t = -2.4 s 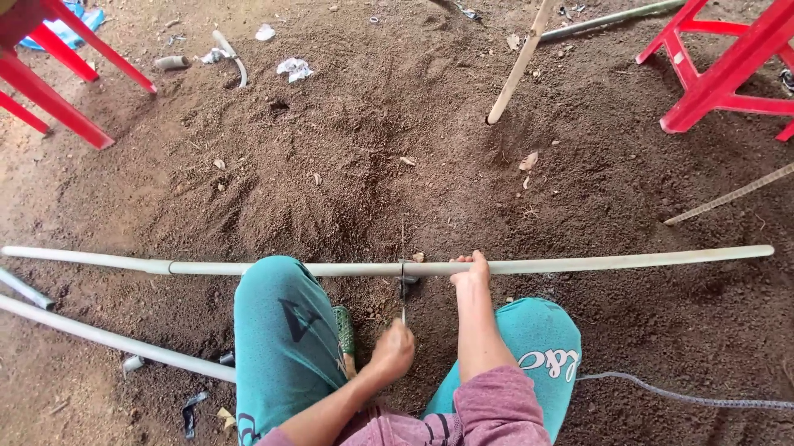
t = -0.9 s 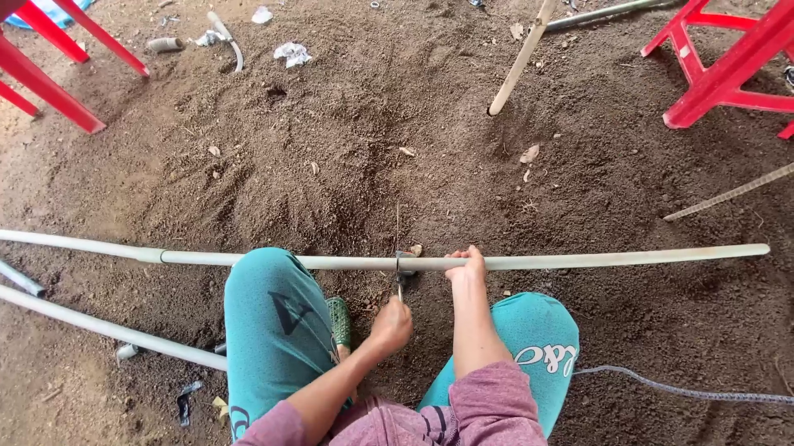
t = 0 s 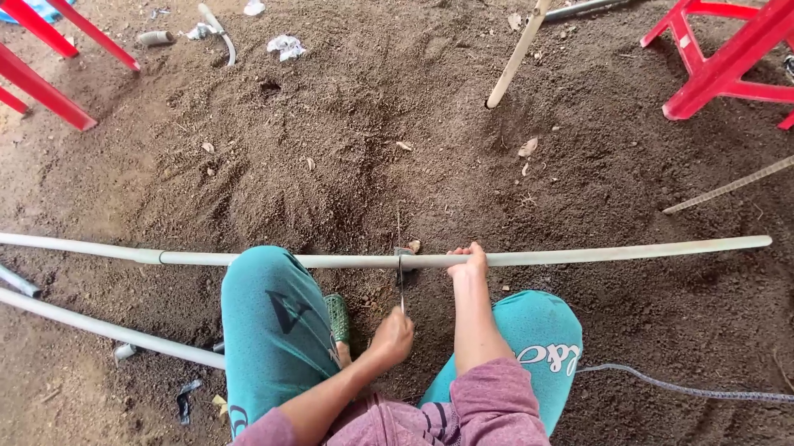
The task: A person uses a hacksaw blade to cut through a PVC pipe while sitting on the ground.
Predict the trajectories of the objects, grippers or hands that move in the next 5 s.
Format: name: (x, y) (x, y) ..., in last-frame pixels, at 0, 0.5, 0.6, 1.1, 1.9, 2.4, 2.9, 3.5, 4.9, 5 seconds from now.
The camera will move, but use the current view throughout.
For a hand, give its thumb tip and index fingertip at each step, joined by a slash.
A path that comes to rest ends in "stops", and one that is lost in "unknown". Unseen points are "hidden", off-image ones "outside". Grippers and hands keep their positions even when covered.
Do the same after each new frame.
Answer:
long grey PVC pipe: (385, 261) (388, 262) (385, 261) (382, 261) (387, 262) (388, 265) (389, 264) (393, 266) (411, 264) (412, 263)
hacksaw blade with wrapped handle: (401, 265) (402, 271) (400, 255) (396, 248) (402, 251) (401, 256) (402, 257) (407, 265) (426, 258) (426, 254)
left hand: (404, 320)/(407, 327) (406, 325)/(407, 332) (399, 302)/(403, 309) (402, 296)/(402, 302) (400, 297)/(405, 302) (410, 308)/(410, 312) (409, 302)/(411, 306) (360, 263)/(363, 256) (380, 272)/(381, 266) (385, 273)/(382, 264)
right hand: (478, 243)/(475, 250) (480, 244)/(477, 251) (478, 242)/(474, 248) (477, 243)/(470, 251) (481, 246)/(477, 254) (481, 247)/(476, 253) (481, 245)/(475, 252) (490, 250)/(483, 255) (420, 286)/(432, 288) (420, 282)/(425, 283)

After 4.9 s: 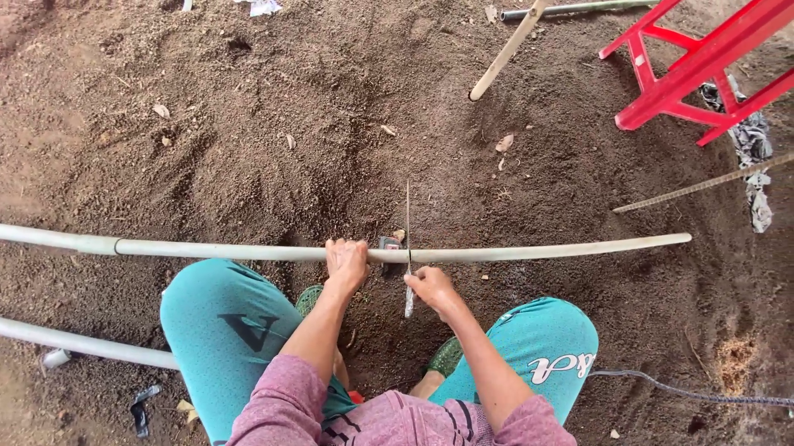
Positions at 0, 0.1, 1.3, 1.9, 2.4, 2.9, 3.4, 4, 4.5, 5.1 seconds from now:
long grey PVC pipe: (392, 255) (393, 253) (413, 260) (415, 259) (418, 255) (415, 257) stops
hacksaw blade with wrapped handle: (408, 249) (410, 246) (428, 246) (427, 253) (431, 262) (429, 270) (428, 265) (430, 274) (427, 275) (426, 254)
left hand: (361, 262)/(360, 256) (365, 263)/(362, 254) (386, 262)/(387, 262) (395, 265)/(391, 261) (393, 260)/(391, 254) stops
right hand: (407, 278)/(415, 279) (410, 275)/(410, 275) (431, 288)/(427, 289) (429, 302)/(430, 299) (429, 318)/(431, 314) (432, 317)/(436, 311) (435, 311)/(437, 306) (435, 324)/(436, 320) (429, 325)/(431, 319) (428, 297)/(428, 298)

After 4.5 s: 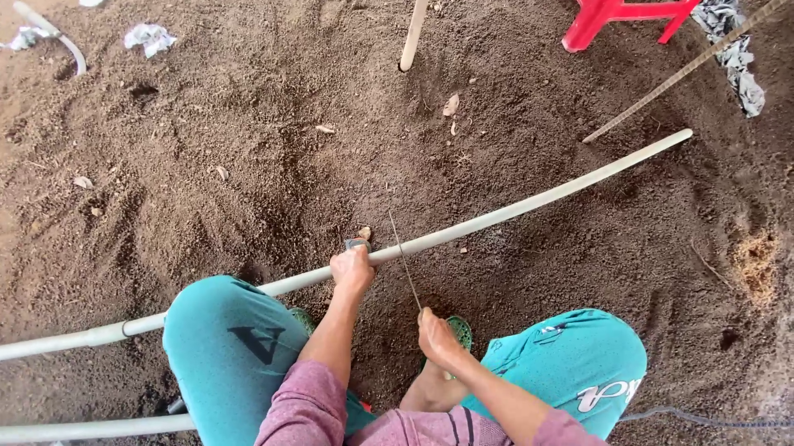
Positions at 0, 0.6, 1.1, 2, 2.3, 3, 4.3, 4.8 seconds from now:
hacksaw blade with wrapped handle: (407, 269) (401, 248) (404, 250) (402, 262) (402, 249) (395, 249) (392, 243) (394, 257)
right hand: (420, 319)/(423, 313) (413, 292)/(415, 292) (415, 297)/(419, 290) (418, 302)/(415, 304) (414, 290)/(418, 288) (412, 294)/(412, 283) (404, 280)/(404, 289) (410, 295)/(415, 306)

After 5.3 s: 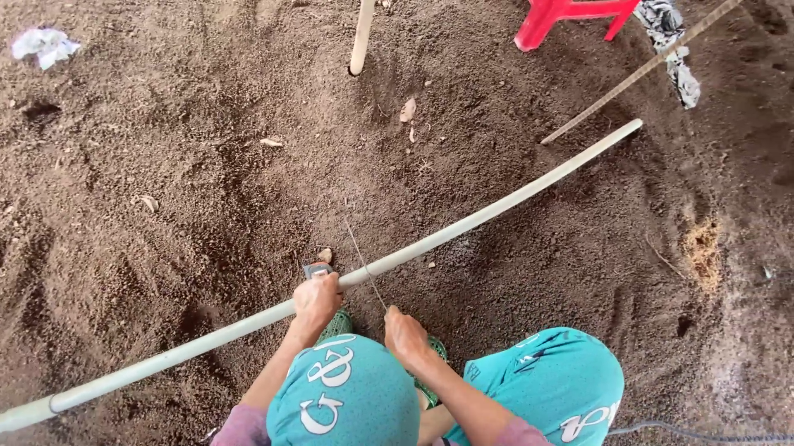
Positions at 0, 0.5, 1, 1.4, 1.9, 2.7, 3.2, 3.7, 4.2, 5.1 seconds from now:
long grey PVC pipe: (354, 278) (350, 277) (346, 271) (344, 266) (342, 268) (342, 271) (341, 267) (346, 270) (352, 280) (343, 277)
hacksaw blade with wrapped handle: (370, 275) (368, 279) (367, 274) (366, 274) (368, 286) (363, 280) (363, 282) (364, 274) (363, 263) (357, 265)
left hand: (337, 290)/(329, 290) (334, 290)/(328, 288) (328, 287)/(329, 280) (332, 284)/(325, 276) (320, 276)/(322, 273) (322, 282)/(322, 279) (322, 276)/(318, 277) (329, 283)/(328, 270) (333, 298)/(327, 295) (324, 297)/(317, 293)
right hand: (390, 315)/(392, 326) (385, 319)/(388, 329) (387, 317)/(391, 320) (386, 318)/(393, 318) (388, 326)/(396, 340) (384, 317)/(386, 332) (379, 324)/(384, 338) (385, 312)/(388, 324) (377, 299)/(382, 300) (372, 301)/(377, 307)

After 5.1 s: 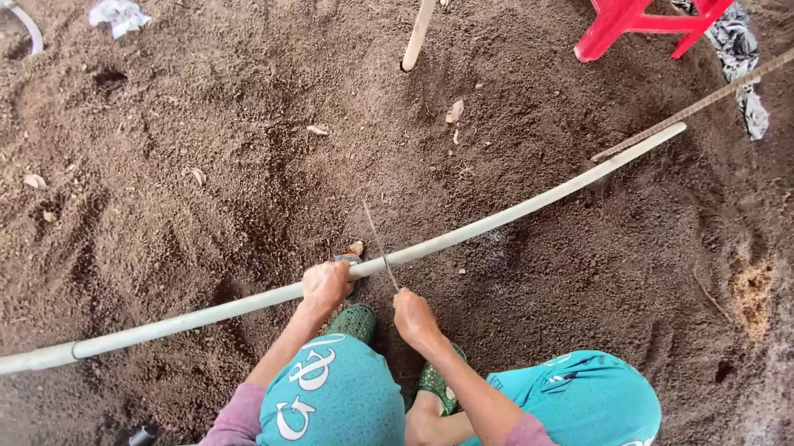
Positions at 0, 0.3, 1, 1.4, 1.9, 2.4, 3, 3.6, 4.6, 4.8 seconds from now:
long grey PVC pipe: (370, 268) (368, 265) (362, 266) (362, 266) (360, 265) (359, 270) (359, 279) (349, 274) (336, 251) (336, 252)
hacksaw blade with wrapped handle: (385, 258) (383, 257) (381, 269) (382, 272) (379, 259) (271, 214) (122, 298) (108, 250) (359, 276) (358, 274)
left hand: (348, 285)/(342, 280) (345, 283)/(337, 275) (385, 293)/(392, 320) (395, 295)/(394, 321) (394, 272)/(397, 288) (305, 272)/(313, 285) (200, 317)/(213, 315) (176, 299)/(195, 299) (368, 337)/(368, 341) (369, 332)/(364, 334)
right hand: (395, 295)/(399, 301) (392, 298)/(398, 303) (398, 301)/(391, 309) (399, 303)/(391, 307) (449, 235)/(449, 244) (453, 224)/(442, 233) (461, 226)/(451, 230) (460, 236)/(445, 244) (444, 230)/(438, 240) (443, 230)/(434, 240)

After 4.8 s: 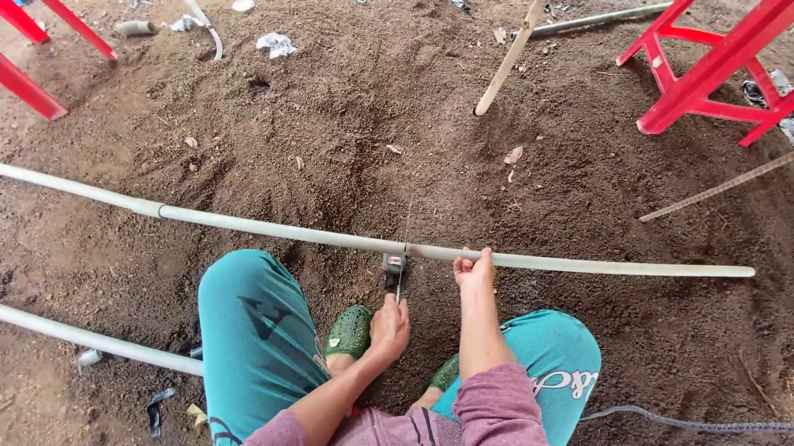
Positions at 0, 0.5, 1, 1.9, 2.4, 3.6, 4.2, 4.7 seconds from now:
long grey PVC pipe: (392, 248) (386, 248) (383, 251) (379, 265) (381, 260) stops
left hand: (402, 302)/(399, 307) (401, 300)/(400, 304) (401, 300)/(397, 310) (394, 311)/(394, 318) (395, 311)/(397, 323) (389, 313)/(393, 323) (395, 315)/(393, 325) (395, 313)/(395, 327)
right hand: (490, 248)/(481, 257) (483, 249)/(476, 258) (477, 245)/(474, 261) (477, 256)/(468, 263) (485, 244)/(468, 245) (485, 260)/(472, 268) stops

